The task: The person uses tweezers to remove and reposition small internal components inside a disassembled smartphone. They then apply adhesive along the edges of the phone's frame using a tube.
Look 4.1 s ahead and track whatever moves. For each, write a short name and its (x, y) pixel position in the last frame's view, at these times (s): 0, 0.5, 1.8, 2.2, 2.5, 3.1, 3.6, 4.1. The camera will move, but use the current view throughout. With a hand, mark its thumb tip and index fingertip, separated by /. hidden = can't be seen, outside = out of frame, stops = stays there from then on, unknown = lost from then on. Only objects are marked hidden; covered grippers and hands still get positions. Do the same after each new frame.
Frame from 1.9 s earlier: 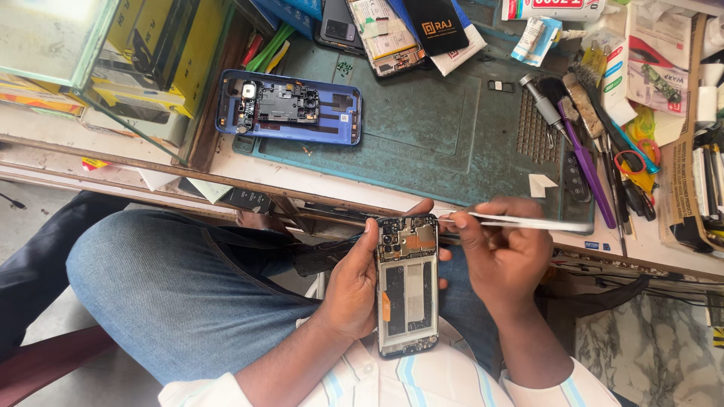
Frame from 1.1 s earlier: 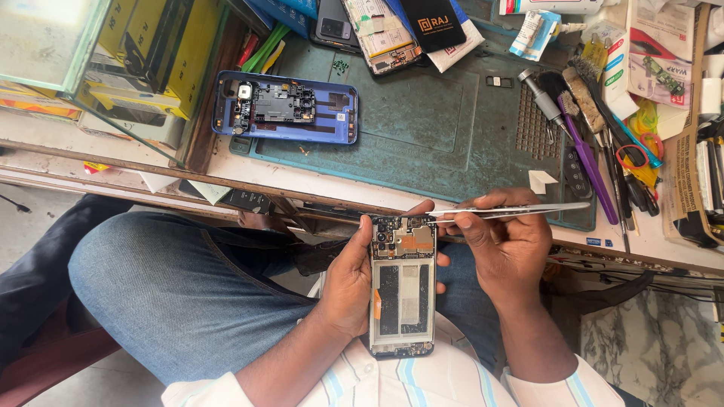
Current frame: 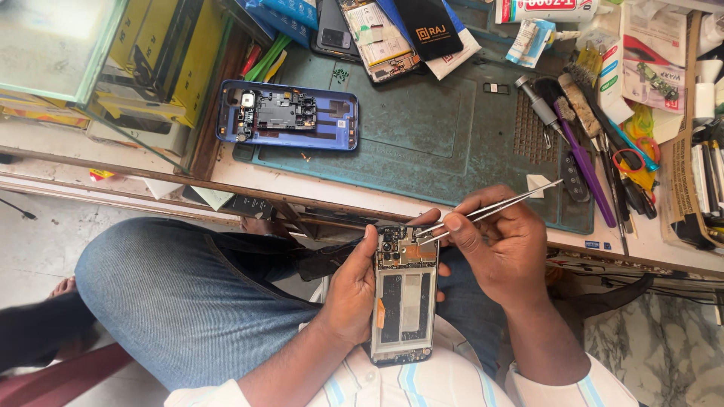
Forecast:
metal tweezers: (490, 209) (483, 203) (450, 183) (471, 169) (494, 195) (474, 258) (473, 275) (473, 277)
phone motherboard with copper patch: (407, 248) (410, 253) (418, 259) (411, 251) (407, 250) stops
left hand: (364, 230)/(430, 237) (371, 234)/(435, 247) (375, 234)/(437, 250) (367, 228)/(434, 239) (364, 221)/(433, 216) (359, 222)/(419, 205) (361, 221)/(428, 212) (367, 221)/(434, 214)
right hand: (455, 221)/(459, 214) (448, 218)/(450, 210) (432, 194)/(432, 197) (455, 179)/(448, 184) (484, 213)/(473, 223) (430, 268)/(440, 229) (432, 274)/(448, 249) (435, 267)/(449, 247)

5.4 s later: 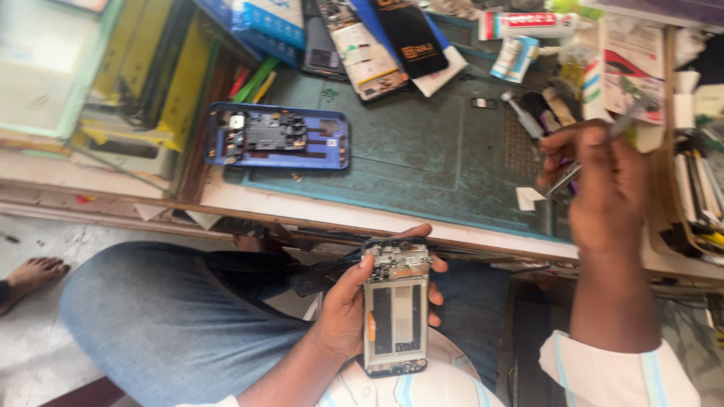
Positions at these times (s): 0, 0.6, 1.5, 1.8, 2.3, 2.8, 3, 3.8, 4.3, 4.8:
disassembled phone frame: (396, 308) (394, 308) (398, 308) (411, 280) (417, 235) (412, 201) (413, 193) stops
metal tweezers: (594, 150) (541, 153) (469, 265) (505, 226) (568, 174) (573, 178) (564, 173) (517, 190) (538, 165) (558, 129)
phone motherboard with copper patch: (399, 261) (395, 262) (396, 261) (417, 228) (465, 176) (480, 170) (477, 172) stops
left hand: (369, 252)/(424, 227) (365, 249)/(421, 227) (354, 237)/(425, 228) (367, 206)/(435, 211) (409, 175)/(425, 169) (404, 147)/(383, 116) (406, 146)/(389, 105) (399, 174)/(376, 96) (376, 196)/(388, 133) (353, 178)/(373, 162)
right hand: (590, 133)/(554, 148) (505, 161)/(505, 144) (430, 261)/(426, 242) (456, 234)/(451, 219) (501, 185)/(498, 171) (505, 179)/(506, 169) (503, 181)/(504, 173) (496, 188)/(507, 179) (522, 172)/(524, 163) (533, 126)/(536, 122)

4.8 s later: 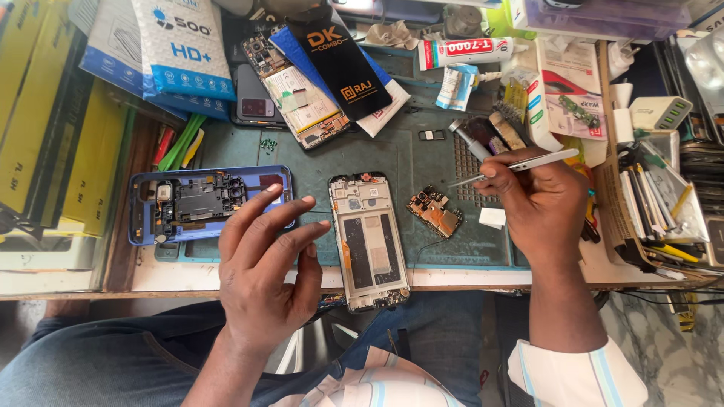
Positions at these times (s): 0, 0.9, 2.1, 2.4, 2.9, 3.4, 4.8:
metal tweezers: (515, 167) (533, 162) (491, 214) (462, 231) (455, 274) (435, 310) (453, 314)
left hand: (301, 245)/(321, 228) (303, 250)/(320, 232) (331, 277)/(342, 259) (367, 297)/(375, 282) (380, 310)/(378, 298) (366, 296)/(370, 290) (354, 292)/(359, 293)
right hand: (489, 165)/(492, 159) (512, 157)/(504, 158) (475, 237)/(462, 234) (453, 254)/(440, 250) (404, 287)/(408, 276) (383, 301)/(383, 284) (395, 308)/(404, 295)

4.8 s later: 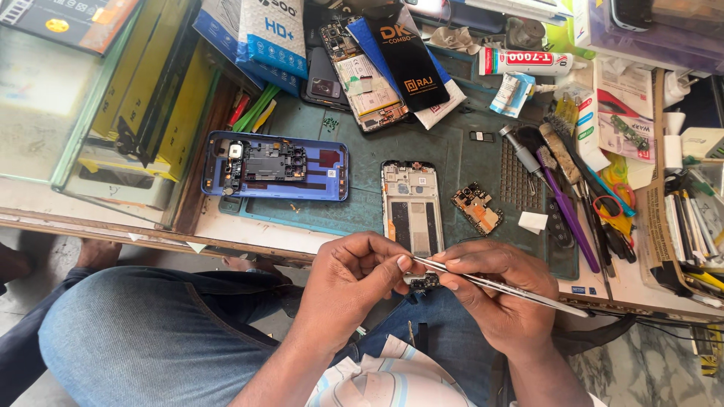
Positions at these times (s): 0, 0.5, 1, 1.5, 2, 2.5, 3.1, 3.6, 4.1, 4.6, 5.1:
disassembled phone frame: (413, 224) (413, 224) (413, 224) (413, 224) (413, 224) (413, 224) (411, 234) stops
metal tweezers: (500, 287) (499, 287) (505, 274) (504, 267) (500, 241) (488, 192) (470, 188) stops
left hand: (406, 260)/(409, 263) (408, 261)/(411, 262) (410, 263)/(414, 261) (414, 263)/(418, 255) (410, 245)/(411, 238) (395, 247)/(392, 222) (401, 248)/(395, 223) stops
right hand: (444, 278)/(454, 266) (446, 278)/(454, 266) (464, 270)/(464, 260) (458, 267)/(460, 257) (452, 244)/(459, 237) (442, 198)/(446, 189) (427, 200)/(430, 186) stops

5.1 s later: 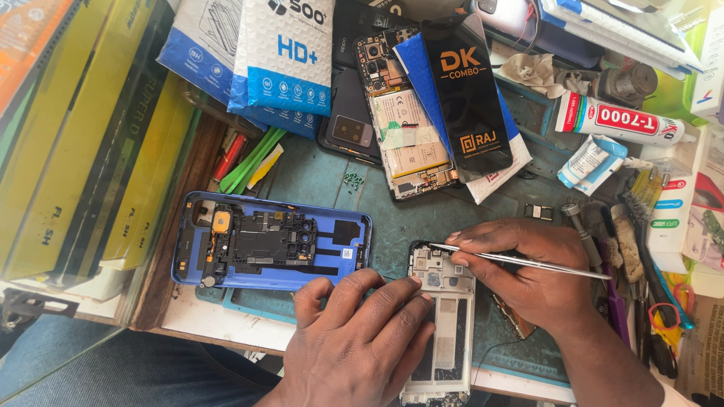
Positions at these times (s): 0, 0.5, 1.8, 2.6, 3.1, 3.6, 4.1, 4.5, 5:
metal tweezers: (520, 261) (517, 264) (531, 259) (534, 366) (565, 333) (561, 311) (543, 322) (543, 330) (535, 335)
left hand: (424, 332)/(419, 303) (425, 334)/(420, 302) (424, 332)/(421, 300) (432, 293)/(436, 281) (429, 287)/(433, 279) (435, 301)/(436, 288) (440, 309)/(441, 296) stops
right hand: (460, 259)/(470, 247) (458, 260)/(467, 248) (470, 256)/(479, 245) (462, 327)/(480, 317) (489, 304)/(510, 295) (491, 309)/(502, 284) (466, 309)/(484, 296) (460, 315)/(481, 306) (455, 310)/(474, 297)

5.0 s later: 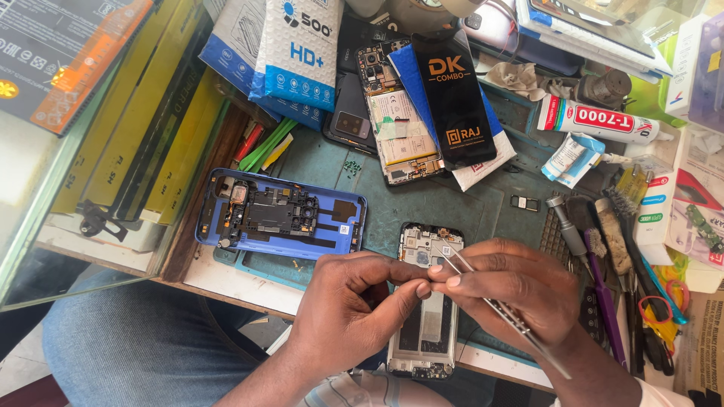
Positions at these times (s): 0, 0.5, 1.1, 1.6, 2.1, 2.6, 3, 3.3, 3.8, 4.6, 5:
metal tweezers: (508, 314) (519, 276) (543, 227) (489, 248) (432, 269) (434, 269) (433, 270) (434, 269) (462, 271) (479, 303) (478, 305)
left hand: (423, 289)/(426, 281) (412, 280)/(417, 282) (407, 274)/(414, 272) (405, 269)/(412, 267) (402, 267)/(409, 264) (406, 269)/(411, 269) (408, 270)/(408, 275) (408, 270)/(410, 271) (405, 266)/(409, 268) (416, 284)/(419, 279) (424, 293)/(418, 282)
right hand: (438, 293)/(452, 276) (484, 263)/(489, 219) (565, 232)/(559, 165) (481, 262)/(485, 231) (444, 275)/(449, 259) (444, 276)/(447, 257) (444, 277)/(447, 258) (444, 278)/(447, 258) (451, 277)/(460, 254) (435, 293)/(439, 278) (438, 294)/(443, 278)

